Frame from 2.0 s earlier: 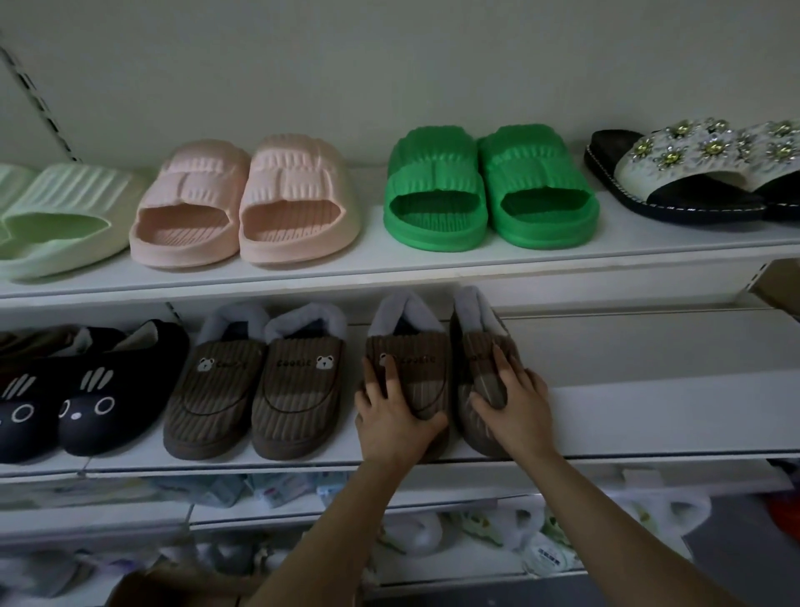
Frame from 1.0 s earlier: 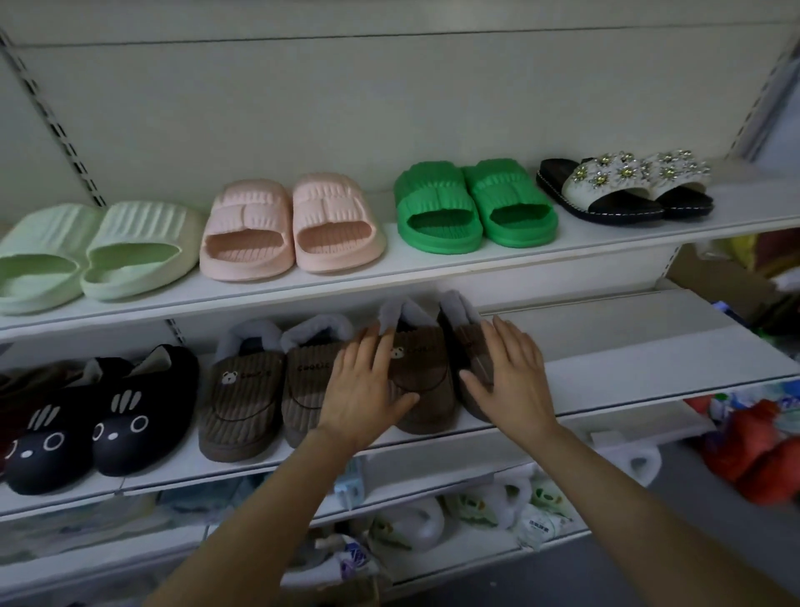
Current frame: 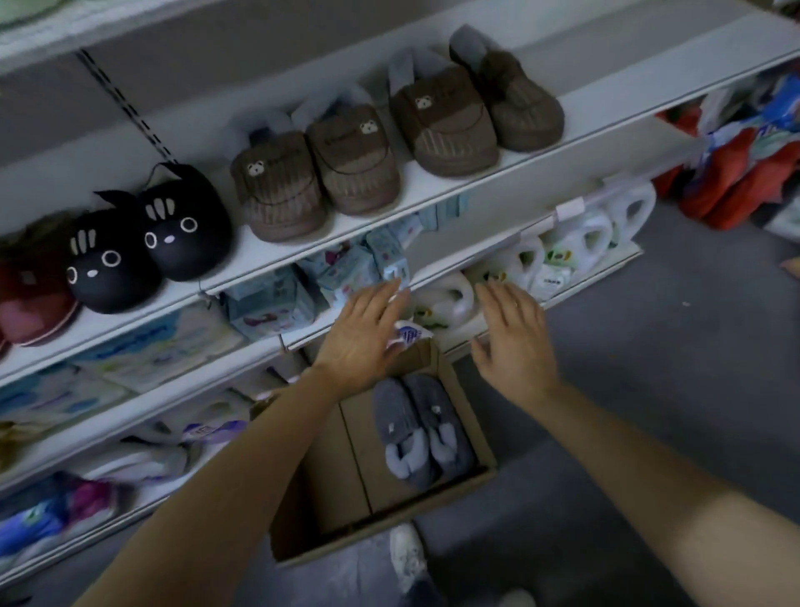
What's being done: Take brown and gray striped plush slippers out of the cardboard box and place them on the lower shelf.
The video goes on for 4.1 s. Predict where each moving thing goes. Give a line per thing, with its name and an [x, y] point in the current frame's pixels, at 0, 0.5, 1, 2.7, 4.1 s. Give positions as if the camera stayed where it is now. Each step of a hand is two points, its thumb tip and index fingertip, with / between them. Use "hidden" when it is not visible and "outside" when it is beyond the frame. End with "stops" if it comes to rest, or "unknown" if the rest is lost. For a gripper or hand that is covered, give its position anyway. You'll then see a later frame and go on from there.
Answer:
gray striped plush slipper: [441, 423] [441, 423] [435, 422] [360, 431] [599, 191]
gray striped plush slipper: [401, 432] [401, 432] [387, 441] [377, 486] outside
left hand: [403, 339]/[401, 288] [387, 395]/[405, 382] [386, 421]/[393, 400] [351, 428]/[356, 396] [609, 205]/[548, 147]
right hand: [476, 339]/[486, 286] [414, 426]/[435, 393] [367, 459]/[384, 456] [383, 489]/[405, 485] outside

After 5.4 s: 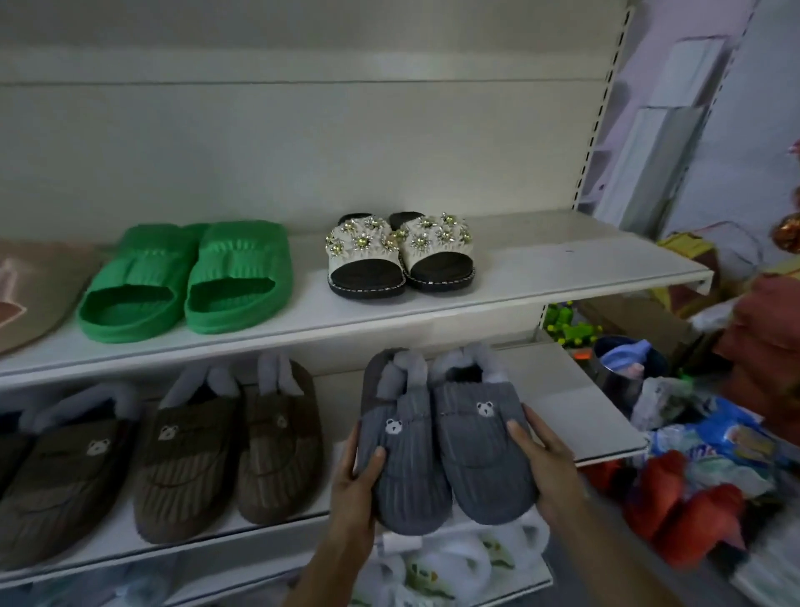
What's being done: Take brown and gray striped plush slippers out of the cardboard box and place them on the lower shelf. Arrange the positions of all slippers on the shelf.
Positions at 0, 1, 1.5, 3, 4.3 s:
gray striped plush slipper: [402, 444] [400, 417] [401, 422] [401, 422] hidden
gray striped plush slipper: [481, 434] [473, 404] [480, 397] [480, 397] hidden
left hand: [387, 449]/[365, 423] [430, 445]/[384, 412] [377, 446]/[344, 420] [100, 491]/[78, 464] outside
right hand: [501, 419]/[512, 406] [453, 453]/[487, 389] [434, 425]/[459, 390] [181, 480]/[228, 426] outside

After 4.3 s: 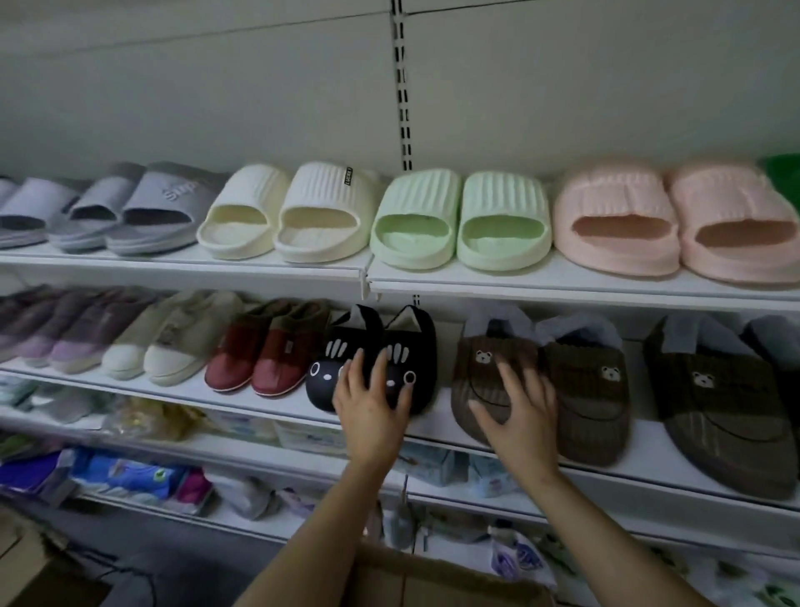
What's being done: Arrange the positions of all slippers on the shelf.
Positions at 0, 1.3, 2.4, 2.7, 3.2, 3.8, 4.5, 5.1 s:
left hand: [405, 382]/[382, 353] [238, 361]/[223, 342] [141, 363]/[129, 337] [144, 361]/[146, 334] [119, 374]/[119, 342] outside [36, 354]/[59, 337] outside
right hand: [475, 398]/[500, 361] [252, 375]/[278, 342] [152, 369]/[185, 341] [137, 362]/[180, 347] [131, 372]/[171, 348] [36, 382]/[55, 346] [71, 377]/[91, 349] outside

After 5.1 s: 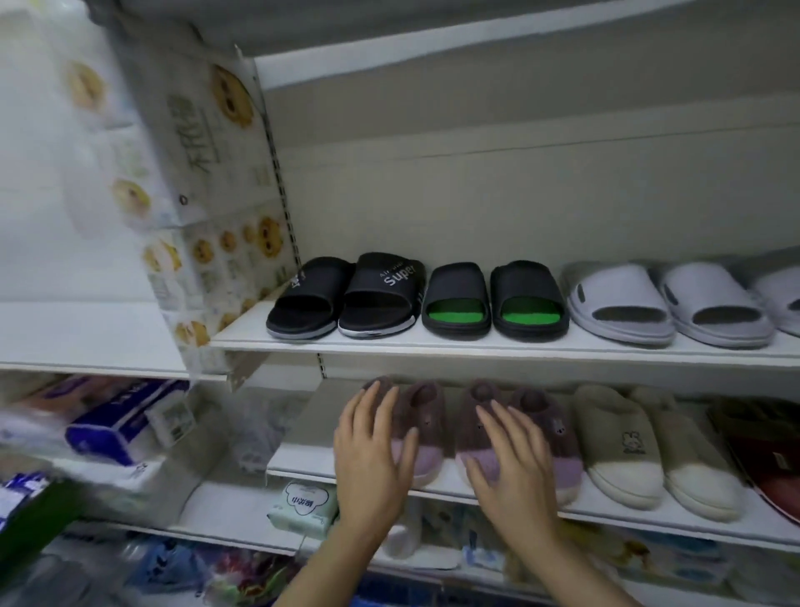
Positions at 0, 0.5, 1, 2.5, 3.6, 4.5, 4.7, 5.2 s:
left hand: [412, 425]/[393, 391] [330, 318]/[297, 280] [332, 320]/[295, 282] [485, 320]/[449, 280] [659, 317]/[610, 281] outside outside outside
right hand: [469, 450]/[481, 407] [334, 327]/[359, 284] [338, 323]/[362, 291] [497, 325]/[508, 281] [672, 327]/[675, 276] outside outside outside

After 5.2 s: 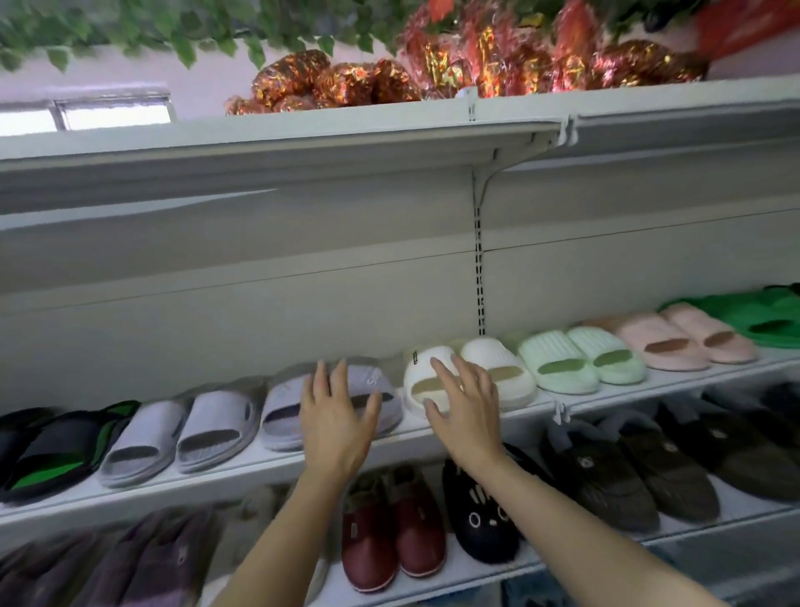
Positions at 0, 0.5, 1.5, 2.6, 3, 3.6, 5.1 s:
left hand: [376, 389]/[340, 363] [469, 393]/[431, 361] [584, 351]/[552, 323] [704, 344]/[658, 322] [707, 349]/[653, 327] outside/[761, 309] outside
right hand: [427, 403]/[435, 363] [481, 399]/[479, 354] [592, 363]/[581, 328] [710, 355]/[706, 320] [712, 363]/[701, 326] outside/[799, 302] outside

